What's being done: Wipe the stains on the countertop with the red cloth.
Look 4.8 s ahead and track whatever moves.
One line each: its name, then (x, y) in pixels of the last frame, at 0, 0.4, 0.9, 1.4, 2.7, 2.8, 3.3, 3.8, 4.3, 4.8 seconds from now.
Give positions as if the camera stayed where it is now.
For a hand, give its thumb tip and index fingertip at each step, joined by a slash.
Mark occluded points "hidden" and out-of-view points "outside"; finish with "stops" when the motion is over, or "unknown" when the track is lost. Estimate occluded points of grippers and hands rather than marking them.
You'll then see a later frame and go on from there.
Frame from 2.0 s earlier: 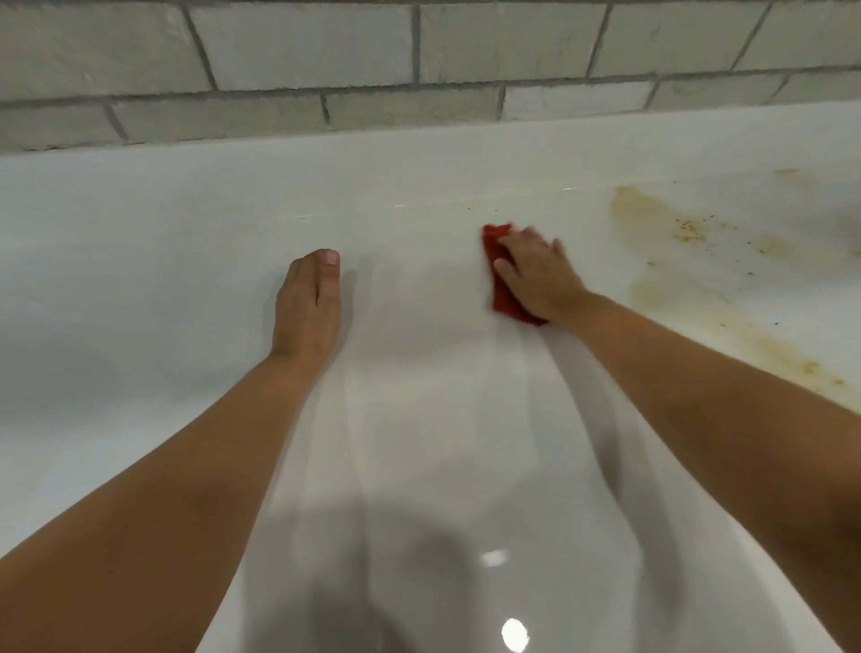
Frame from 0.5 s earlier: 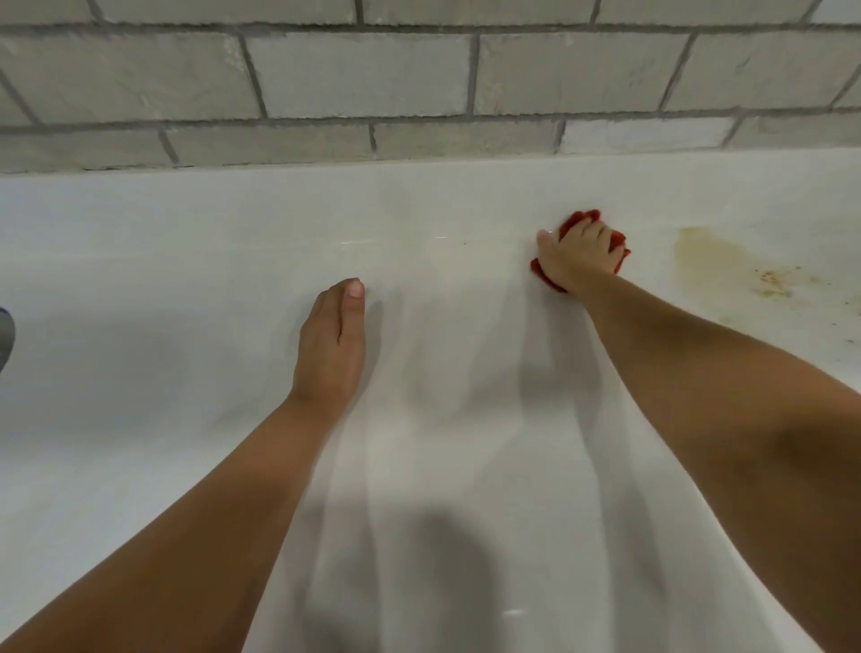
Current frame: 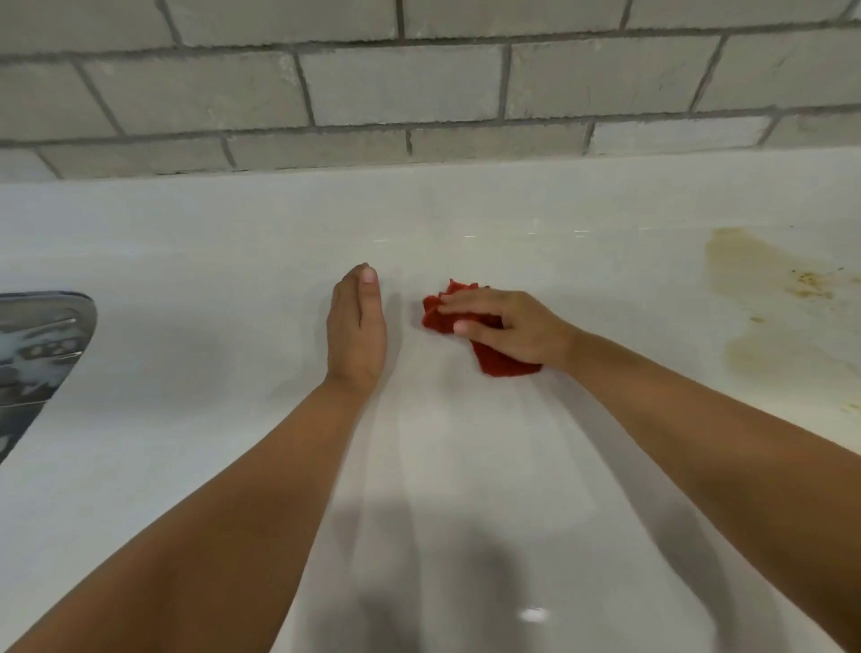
red cloth: (482, 329) (456, 287) (496, 303) (619, 411) outside outside outside outside outside outside
left hand: (363, 272)/(375, 267) (359, 270)/(367, 261) (354, 270)/(365, 264) (369, 273)/(384, 277) (629, 399)/(636, 376) (697, 430)/(695, 405) (741, 457)/(713, 423) (732, 458)/(702, 427) (742, 466)/(710, 433) (739, 458)/(700, 420)
right hand: (458, 327)/(441, 306) (431, 273)/(434, 250) (472, 287)/(477, 259) (594, 383)/(609, 344) outside/(842, 630) outside outside outside outside outside

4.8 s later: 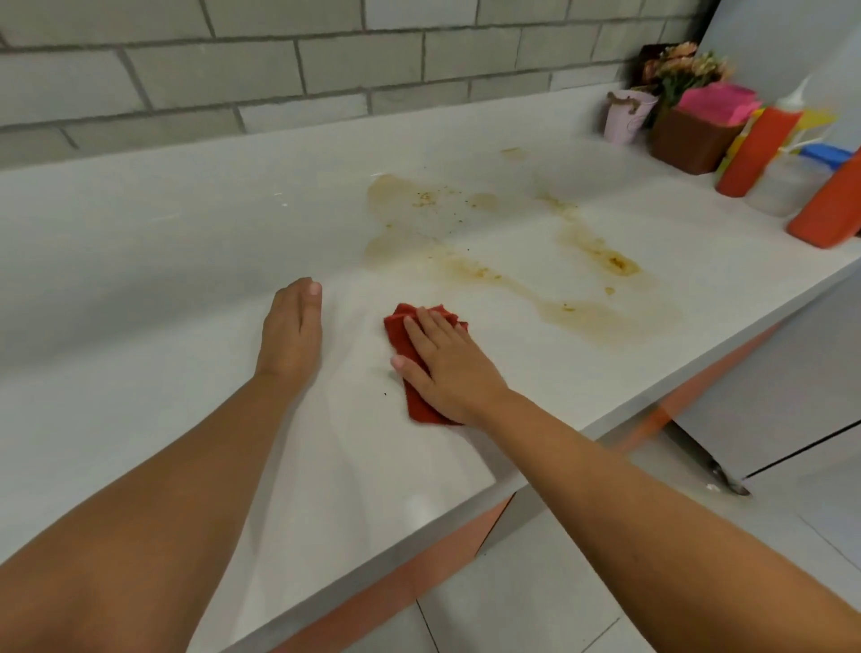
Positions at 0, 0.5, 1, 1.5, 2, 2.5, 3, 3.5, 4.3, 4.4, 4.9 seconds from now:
red cloth: (426, 364) (403, 399) (421, 409) (472, 328) (487, 296) (479, 283) (464, 289) (416, 292) (400, 249) (353, 267) (377, 284)
left hand: (309, 286)/(311, 279) (310, 285)/(314, 281) (310, 288)/(315, 286) (310, 285)/(314, 281) (293, 281)/(301, 273) (291, 229)/(293, 226) (293, 230)/(296, 229) (287, 230)/(294, 229) (287, 227)/(291, 225) (282, 227)/(287, 225) (309, 231)/(306, 209)
right hand: (399, 353)/(411, 311) (386, 386)/(358, 362) (381, 415)/(394, 354) (438, 314)/(462, 287) (460, 281)/(487, 260) (455, 263)/(482, 244) (442, 272)/(461, 250) (396, 274)/(404, 248) (375, 233)/(391, 219) (331, 251)/(342, 234) (366, 243)/(375, 232)

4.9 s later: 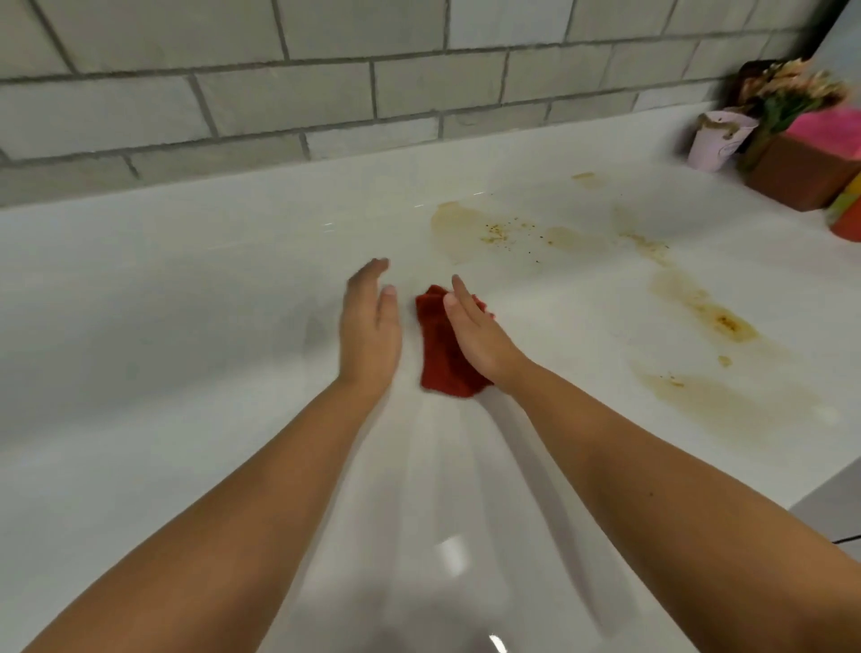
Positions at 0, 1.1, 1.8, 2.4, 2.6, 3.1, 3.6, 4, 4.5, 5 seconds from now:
red cloth: (451, 341) (392, 333) (400, 283) (375, 274) (416, 258) (366, 248) (403, 249) (427, 227) (419, 230) (430, 284)
left hand: (384, 285)/(380, 257) (414, 331)/(389, 300) (418, 283)/(397, 260) (393, 264)/(378, 247) (435, 246)/(420, 230) (380, 238)/(368, 223) (413, 241)/(411, 225) (447, 218)/(433, 205) (440, 221)/(427, 209) (450, 276)/(436, 250)
right hand: (445, 297)/(450, 280) (525, 315)/(538, 289) (561, 305)/(593, 277) stops

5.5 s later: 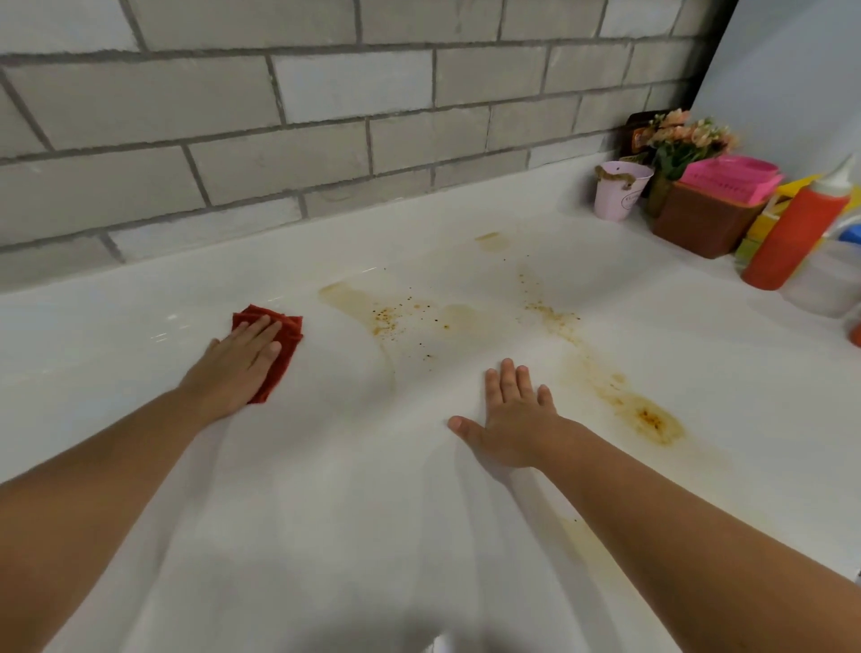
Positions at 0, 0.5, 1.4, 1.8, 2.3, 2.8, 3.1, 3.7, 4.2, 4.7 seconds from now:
red cloth: (264, 351) (352, 395) (287, 366) (328, 397) (535, 607) (581, 529) (554, 651) (633, 652) outside (516, 478)
left hand: (271, 341)/(272, 318) (374, 383)/(367, 352) (305, 354)/(300, 329) (348, 386)/(340, 357) (575, 607)/(560, 525) (637, 527)/(604, 463) (595, 642)/(566, 547) (663, 632)/(626, 542) (748, 650)/(692, 555) (555, 463)/(519, 420)
right hand: (449, 418)/(490, 366) (448, 417)/(490, 366) (449, 416)/(489, 366) (506, 406)/(516, 361) (825, 523)/(805, 507) (761, 521)/(813, 491) (758, 526)/(817, 493) (761, 550)/(813, 492) (765, 560)/(808, 491) (758, 558)/(808, 490)

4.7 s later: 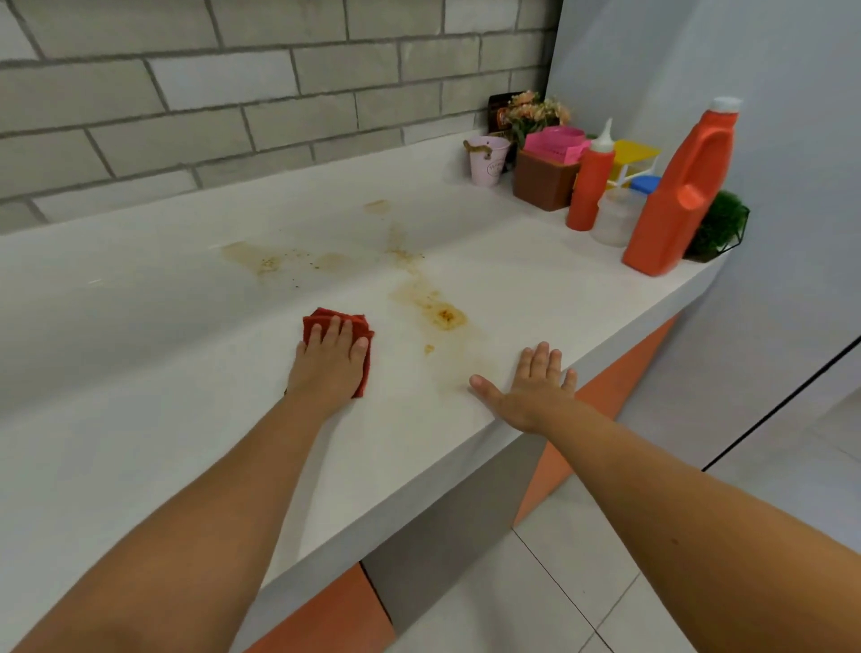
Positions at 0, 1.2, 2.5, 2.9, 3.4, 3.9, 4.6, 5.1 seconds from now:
red cloth: (335, 353) (375, 353) (468, 388) (548, 341) (544, 338) (466, 370) (478, 358) (422, 382)
left hand: (356, 337)/(344, 317) (391, 337)/(382, 318) (369, 364)/(344, 343) (368, 366)/(344, 344) (354, 359)/(336, 338) (355, 358)/(340, 338) (351, 358)/(340, 336) (341, 354)/(331, 333)
right hand: (471, 379)/(529, 346) (474, 378)/(529, 345) (424, 378)/(446, 341) (515, 329)/(534, 305) (514, 324)/(525, 302) (429, 363)/(445, 330) (452, 346)/(456, 319) (398, 371)/(395, 341)

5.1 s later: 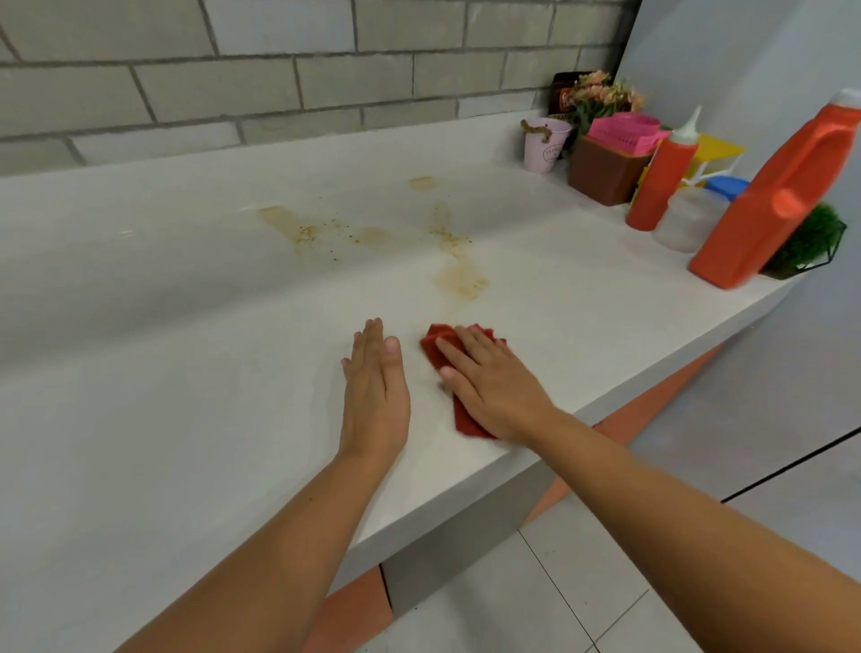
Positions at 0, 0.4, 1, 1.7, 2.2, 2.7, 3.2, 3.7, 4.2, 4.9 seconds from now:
red cloth: (467, 378) (453, 329) (444, 337) (386, 348) (479, 345) (616, 322) (623, 299) (581, 349) (486, 290) (470, 318)
left hand: (388, 339)/(375, 314) (366, 338)/(357, 314) (346, 338)/(332, 315) (317, 346)/(307, 322) (326, 343)/(317, 321) (366, 321)/(340, 303) (429, 280)/(399, 274) (429, 279)/(398, 273) (426, 279)/(398, 273) (415, 282)/(389, 274)
right hand: (443, 363)/(440, 330) (422, 315)/(435, 289) (413, 320)/(423, 290) (355, 335)/(353, 309) (447, 329)/(447, 302) (596, 303)/(597, 283) (604, 283)/(609, 263) (573, 338)/(529, 305) (468, 278)/(465, 256) (452, 306)/(433, 283)

